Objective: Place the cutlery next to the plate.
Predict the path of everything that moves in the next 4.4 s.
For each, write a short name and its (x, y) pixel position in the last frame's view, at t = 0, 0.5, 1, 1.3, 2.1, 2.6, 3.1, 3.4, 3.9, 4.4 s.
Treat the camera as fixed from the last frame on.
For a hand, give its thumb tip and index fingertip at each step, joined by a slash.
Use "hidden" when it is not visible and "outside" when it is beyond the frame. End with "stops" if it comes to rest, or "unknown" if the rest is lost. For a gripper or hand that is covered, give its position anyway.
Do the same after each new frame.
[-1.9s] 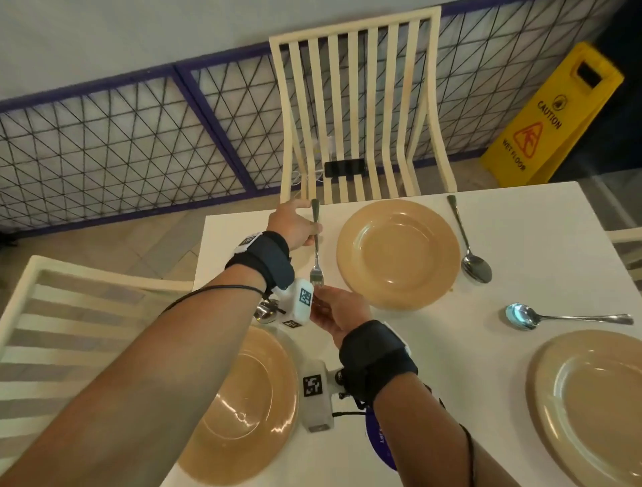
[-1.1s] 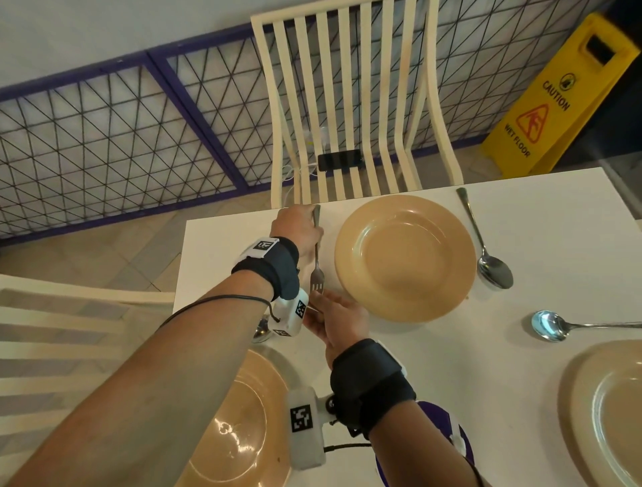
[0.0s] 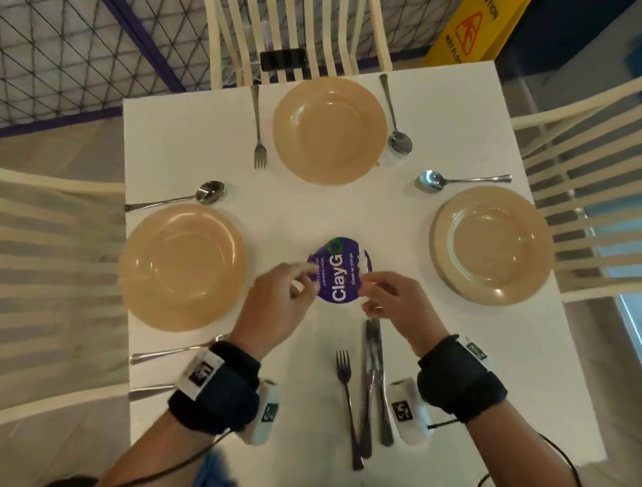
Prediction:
silver table knife: (382, 382) (382, 382) (390, 406) (411, 408) (290, 289) (220, 214) (212, 114) (225, 128) (234, 136) (232, 135)
left hand: (317, 282)/(320, 266) (342, 365)/(341, 336) (341, 383)/(332, 349) (362, 378)/(356, 347) (266, 281)/(258, 271) (227, 265)/(217, 248) (221, 155)/(221, 133) (234, 152)/(233, 137) (236, 152)/(231, 142) (232, 158)/(223, 128)
right hand: (365, 286)/(360, 282) (367, 321)/(378, 306) (388, 329)/(388, 310) (394, 329)/(394, 315) (337, 262)/(342, 275) (227, 199)/(231, 188) (214, 109)/(223, 111) (229, 112)/(237, 107) (234, 119)/(243, 106) (234, 116)/(244, 103)

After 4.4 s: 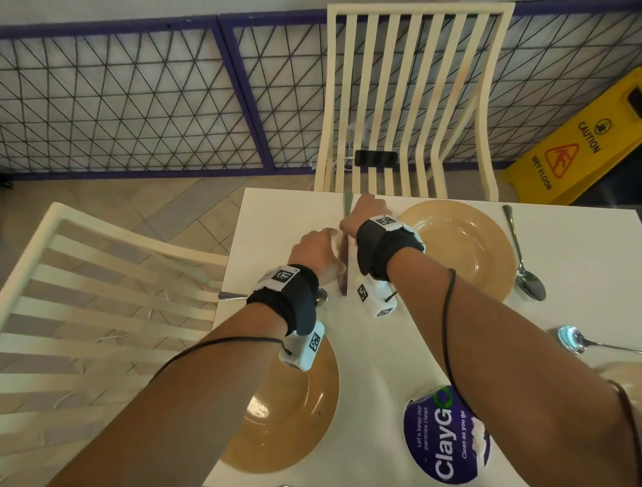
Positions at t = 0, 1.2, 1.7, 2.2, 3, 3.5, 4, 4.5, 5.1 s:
left hand: (341, 267)/(335, 233) outside outside outside outside outside outside outside outside
right hand: (347, 222)/(358, 210) outside outside outside outside outside outside outside outside

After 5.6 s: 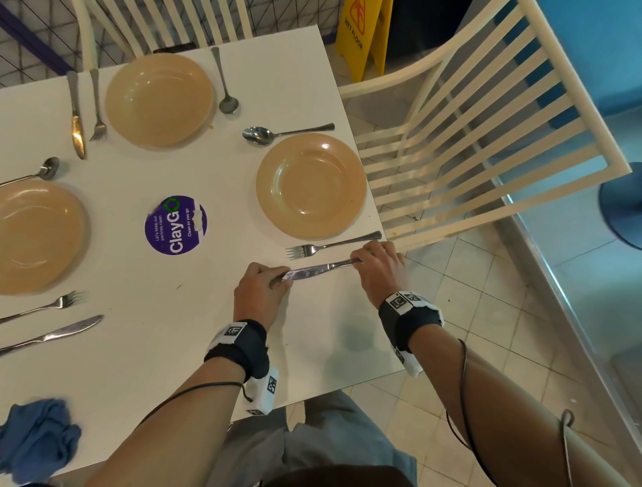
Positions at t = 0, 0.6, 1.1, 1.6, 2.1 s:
left hand: (288, 279)/(287, 267) (279, 294)/(276, 273) (250, 322)/(247, 297) (282, 284)/(281, 269) (281, 282)/(281, 272)
right hand: (359, 264)/(356, 262) (359, 283)/(353, 262) (352, 280)/(339, 259) (349, 271)/(339, 261) (351, 272)/(341, 266)

